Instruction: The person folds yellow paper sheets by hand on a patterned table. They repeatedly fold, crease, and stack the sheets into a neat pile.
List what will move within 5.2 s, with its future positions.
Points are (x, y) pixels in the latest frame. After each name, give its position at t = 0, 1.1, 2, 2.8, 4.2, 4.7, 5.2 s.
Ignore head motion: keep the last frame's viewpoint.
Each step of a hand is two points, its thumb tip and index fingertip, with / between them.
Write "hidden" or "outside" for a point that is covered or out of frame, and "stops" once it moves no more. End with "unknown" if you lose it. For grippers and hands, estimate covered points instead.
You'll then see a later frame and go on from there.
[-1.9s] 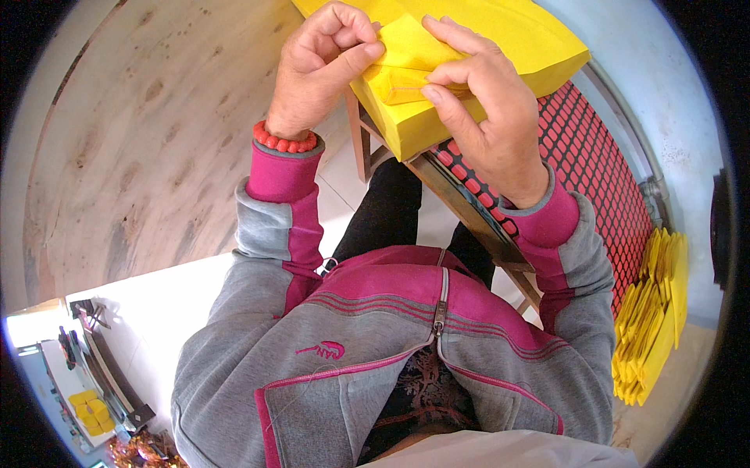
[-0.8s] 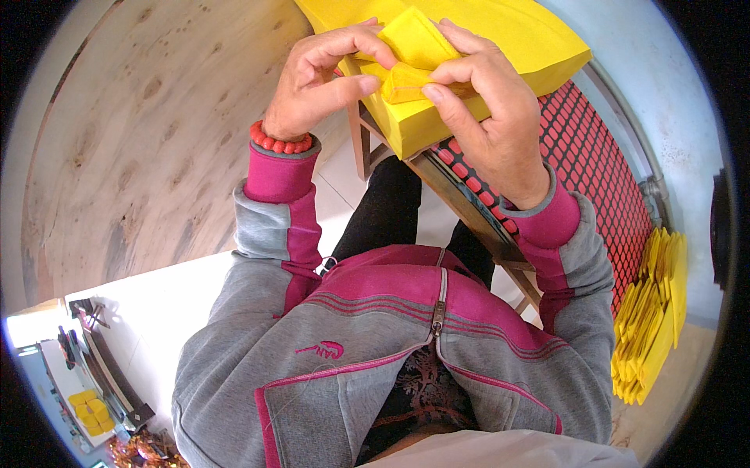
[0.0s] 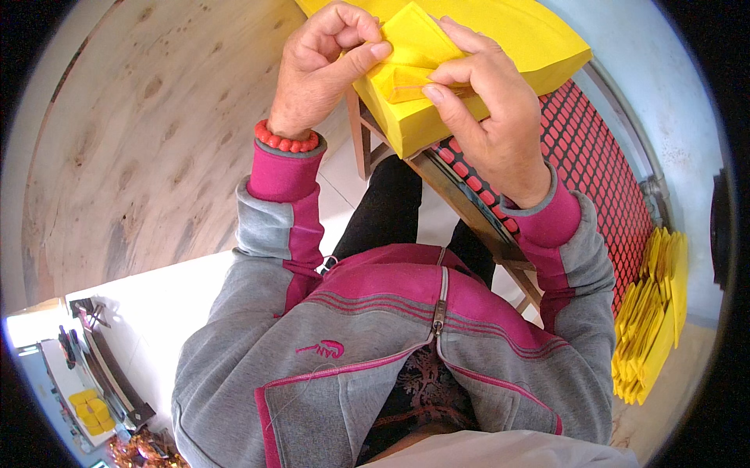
yellow paper sheets: (417, 51) (417, 51) (414, 52) (384, 75) (420, 47) (409, 50) (415, 49)
left hand: (365, 46)/(369, 39) (367, 51)/(363, 45) (366, 66)/(388, 65) (344, 39)/(361, 29) (374, 52)/(406, 54) (369, 61)/(392, 53) (367, 42)/(365, 30)
right hand: (437, 85)/(445, 74) (434, 85)/(441, 74) (435, 89)/(446, 76) (452, 221)/(454, 209) (455, 105)/(447, 76) (445, 79)/(447, 68) (441, 85)/(450, 68)

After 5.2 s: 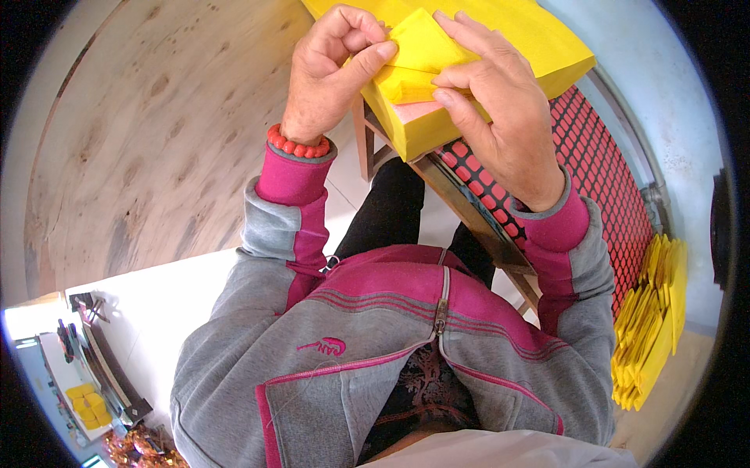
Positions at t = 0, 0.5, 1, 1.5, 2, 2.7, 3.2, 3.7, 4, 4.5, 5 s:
left hand: (373, 46)/(372, 33) (383, 70)/(385, 69) (386, 85)/(391, 69) (387, 82)/(392, 66) (389, 80)/(391, 66) (377, 56)/(370, 44) (373, 81)/(393, 64) (386, 84)/(398, 67) (394, 74)/(393, 63) (378, 56)/(374, 49) (382, 81)/(391, 72)

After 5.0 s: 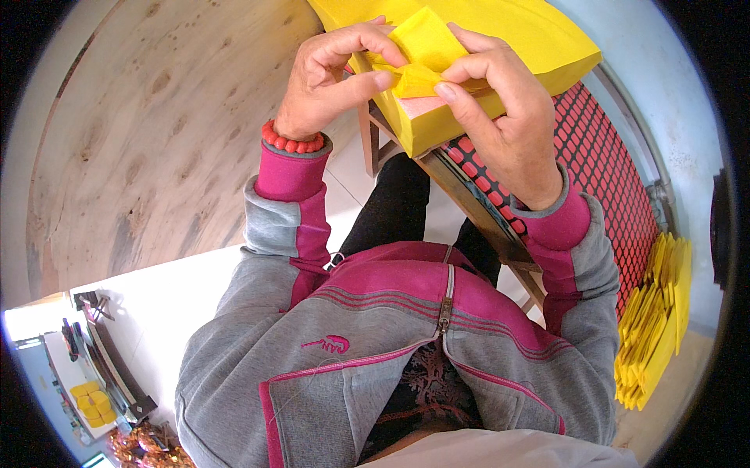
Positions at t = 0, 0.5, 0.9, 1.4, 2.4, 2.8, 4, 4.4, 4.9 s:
yellow paper sheets: (423, 50) (427, 50) (424, 50) (424, 52) (423, 52) (424, 51) (423, 48) (386, 71) (386, 73)
left hand: (386, 75)/(395, 67) (392, 57)/(388, 50) (382, 51)/(373, 45) (380, 70)/(404, 68) (372, 82)/(399, 65) (385, 83)/(400, 69) (401, 83)/(404, 68) (380, 43)/(384, 38) (379, 31)/(374, 28)
right hand: (447, 91)/(457, 78) (435, 77)/(452, 58) (445, 91)/(453, 76) (445, 88)/(459, 81) (452, 83)/(457, 77) (455, 83)/(460, 77) (451, 79)/(458, 68) (489, 210)/(485, 198) (476, 196)/(485, 184)

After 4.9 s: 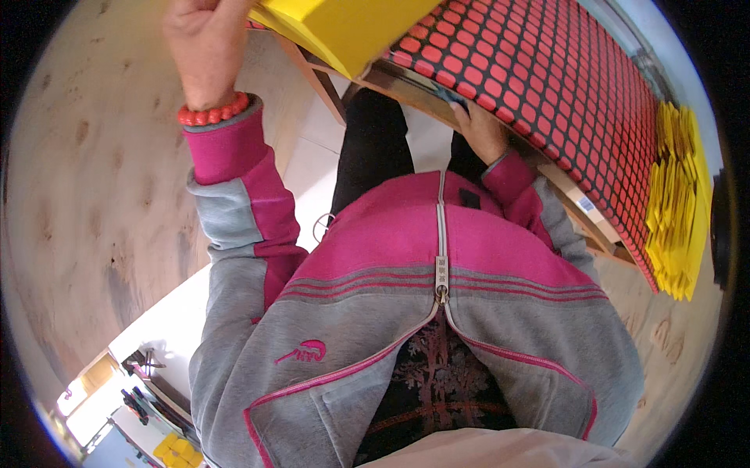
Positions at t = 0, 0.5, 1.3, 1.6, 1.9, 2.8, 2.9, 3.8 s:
yellow paper sheets: (281, 7) outside outside outside stops
left hand: outside outside outside (262, 3)/outside (258, 11)/outside outside outside outside
right hand: (452, 105)/(456, 89) (456, 105)/(462, 89) (364, 13)/outside (368, 4)/outside outside outside stops

